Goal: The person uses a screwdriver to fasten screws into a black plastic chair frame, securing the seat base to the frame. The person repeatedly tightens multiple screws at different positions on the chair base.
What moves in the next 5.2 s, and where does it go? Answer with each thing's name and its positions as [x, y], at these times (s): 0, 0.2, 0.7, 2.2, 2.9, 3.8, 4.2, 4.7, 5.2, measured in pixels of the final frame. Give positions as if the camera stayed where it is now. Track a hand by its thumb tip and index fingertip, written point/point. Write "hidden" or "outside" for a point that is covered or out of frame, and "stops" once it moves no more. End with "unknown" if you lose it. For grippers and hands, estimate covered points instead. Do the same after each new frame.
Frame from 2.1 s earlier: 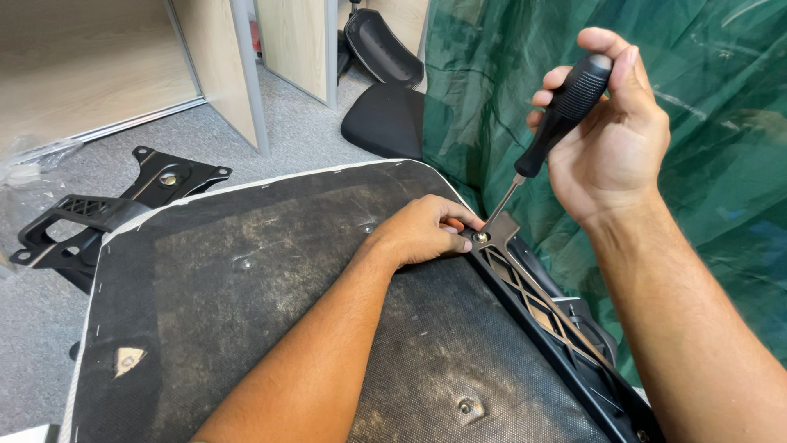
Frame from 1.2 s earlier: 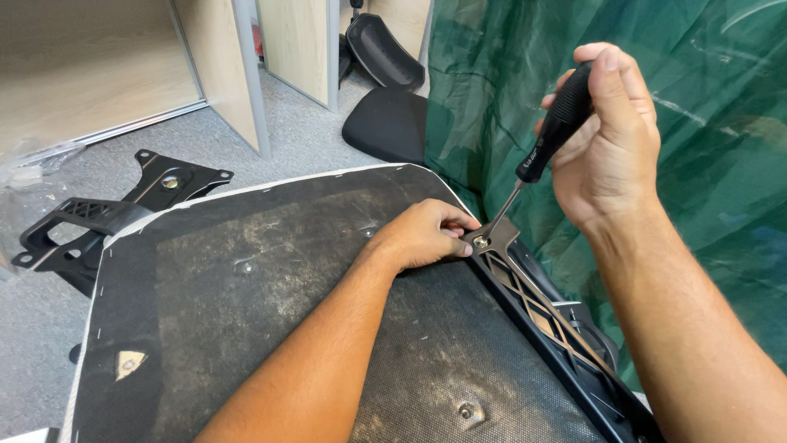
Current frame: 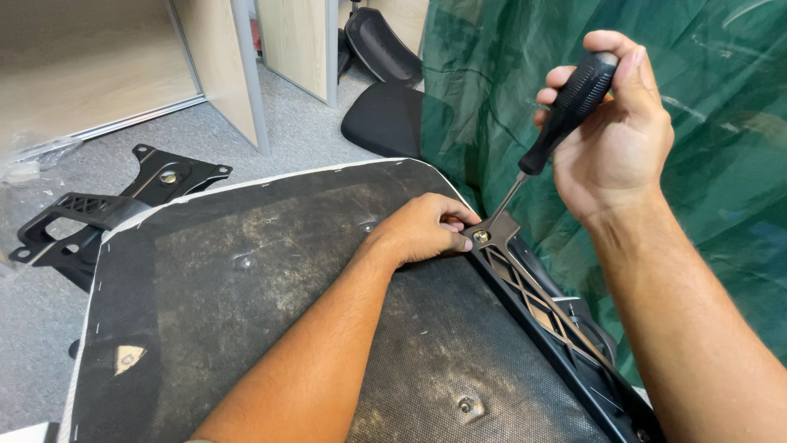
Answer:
right hand: [643, 48]/[597, 41] [627, 54]/[600, 62] [621, 47]/[603, 55] [628, 47]/[609, 37] [659, 47]/[603, 40] [654, 46]/[604, 40] [654, 42]/[598, 42] [656, 46]/[600, 43] [647, 40]/[594, 34]

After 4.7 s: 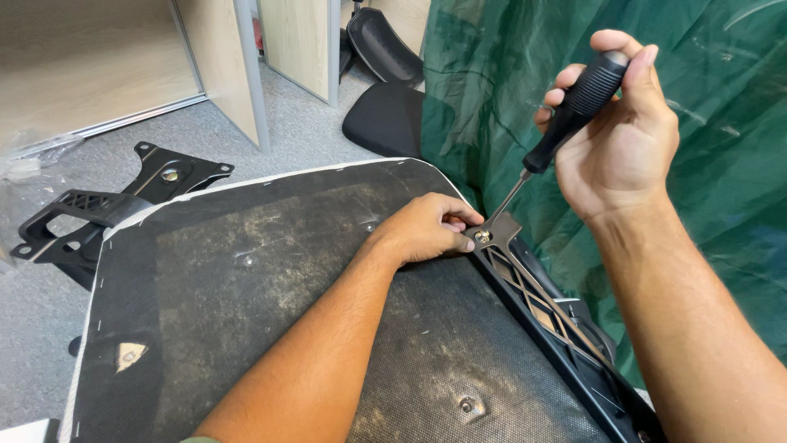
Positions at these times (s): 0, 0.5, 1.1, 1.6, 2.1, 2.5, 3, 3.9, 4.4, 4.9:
black-handled flathead screwdriver: [566, 124] [559, 124] [569, 126] [569, 125] [575, 128] [583, 129] [574, 124] [560, 120] [561, 123] [568, 127]
left hand: [471, 249]/[482, 222] [472, 249]/[485, 221] [472, 251]/[486, 224] [475, 249]/[485, 225] [485, 239]/[488, 223] [491, 242]/[480, 234] [491, 252]/[483, 225] stops
right hand: [659, 49]/[604, 46] [650, 43]/[598, 37] [633, 48]/[608, 48] [664, 43]/[606, 43] [675, 54]/[618, 62] [681, 55]/[626, 66] [676, 48]/[622, 52] [639, 49]/[606, 43] [645, 54]/[604, 47] [651, 50]/[614, 55]

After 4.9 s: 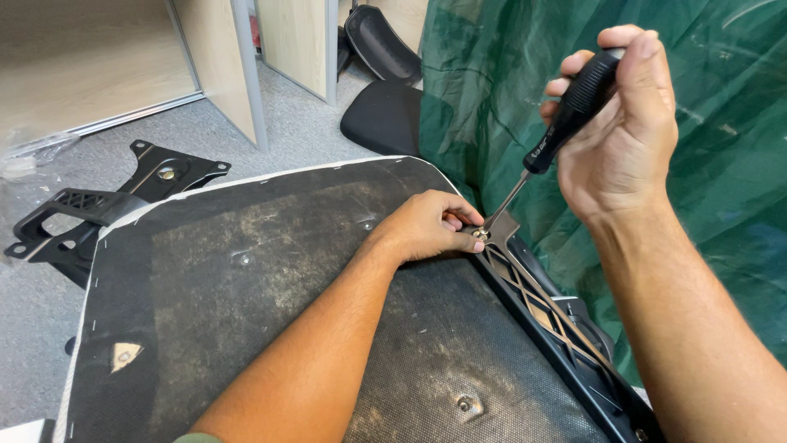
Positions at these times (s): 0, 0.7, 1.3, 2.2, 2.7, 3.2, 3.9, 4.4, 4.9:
right hand: [647, 45]/[610, 50] [634, 45]/[616, 37] [645, 56]/[611, 40] [652, 47]/[618, 39] [661, 42]/[614, 40] [645, 40]/[613, 36] [641, 48]/[611, 28] [664, 47]/[620, 46] [662, 47]/[614, 47]

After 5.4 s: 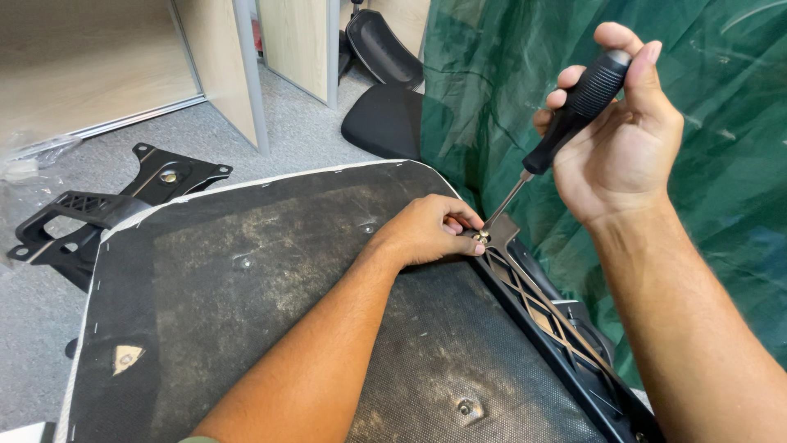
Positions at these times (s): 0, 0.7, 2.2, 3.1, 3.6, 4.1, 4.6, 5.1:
black-handled flathead screwdriver: [566, 126] [560, 125] [573, 140] [539, 141] [474, 191] [481, 185] stops
metal screw: [483, 235] [484, 232] [486, 229] [437, 215] [367, 221] [70, 351] outside outside
left hand: [483, 254]/[481, 229] [486, 243]/[487, 225] [490, 223]/[478, 217] [444, 200]/[448, 195] [371, 202]/[376, 194] [84, 303]/[94, 279] outside outside
right hand: [663, 46]/[607, 47] [635, 45]/[601, 43] [644, 55]/[616, 57] [595, 51]/[552, 69] [511, 73]/[474, 95] [500, 62]/[495, 68] [502, 86]/[509, 87] [505, 86]/[515, 87]

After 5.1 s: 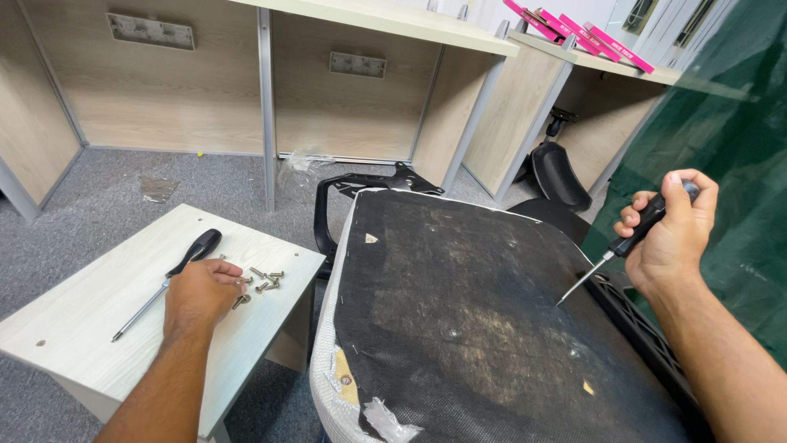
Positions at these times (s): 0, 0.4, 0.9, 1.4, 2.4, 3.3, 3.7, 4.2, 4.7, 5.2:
black-handled flathead screwdriver: [633, 234] [637, 235] [691, 231] [746, 351] outside outside outside outside outside outside
chair seat with black underside and armrest: [486, 305] [486, 305] [491, 311] [494, 317] [522, 324] [522, 324] [522, 324] [522, 324] [522, 324] [515, 320]
left hand: [244, 293]/[240, 280] [258, 258]/[254, 244] [386, 262]/[362, 233] [393, 273]/[365, 240] [631, 388]/[642, 344] outside outside outside outside outside
right hand: [670, 175]/[677, 178] [676, 176]/[679, 177] [765, 167]/[729, 169] outside/[755, 306] outside outside outside outside outside outside

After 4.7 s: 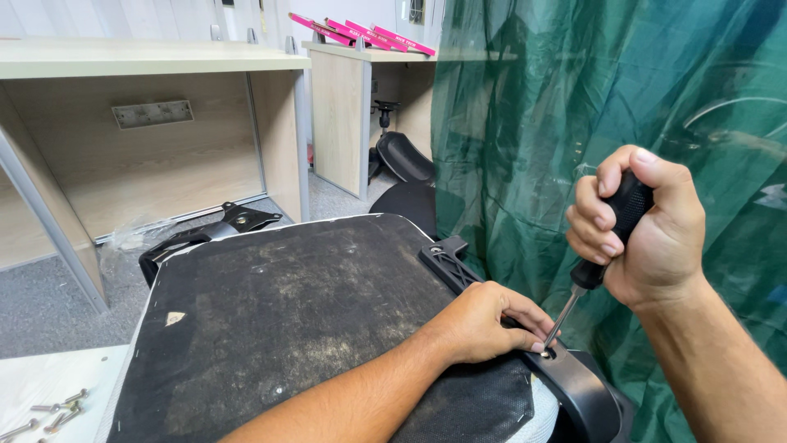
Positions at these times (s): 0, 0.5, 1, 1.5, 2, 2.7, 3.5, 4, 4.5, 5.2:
black-handled flathead screwdriver: [605, 244] [606, 243] [588, 237] [616, 241] [597, 240] [604, 242] [588, 244] [599, 248] [578, 249] [585, 245]
left hand: [538, 350]/[553, 331] [555, 411]/[551, 346] [551, 395]/[539, 336] [545, 384]/[541, 337] [537, 339]/[547, 337] stops
right hand: [648, 156]/[617, 189] [656, 150]/[621, 176] [649, 157]/[596, 175] [683, 159]/[640, 200] [658, 155]/[609, 169] [668, 157]/[615, 192] [643, 162]/[594, 172] [656, 164]/[599, 175] [576, 216]/[577, 174] [584, 209]/[582, 171]

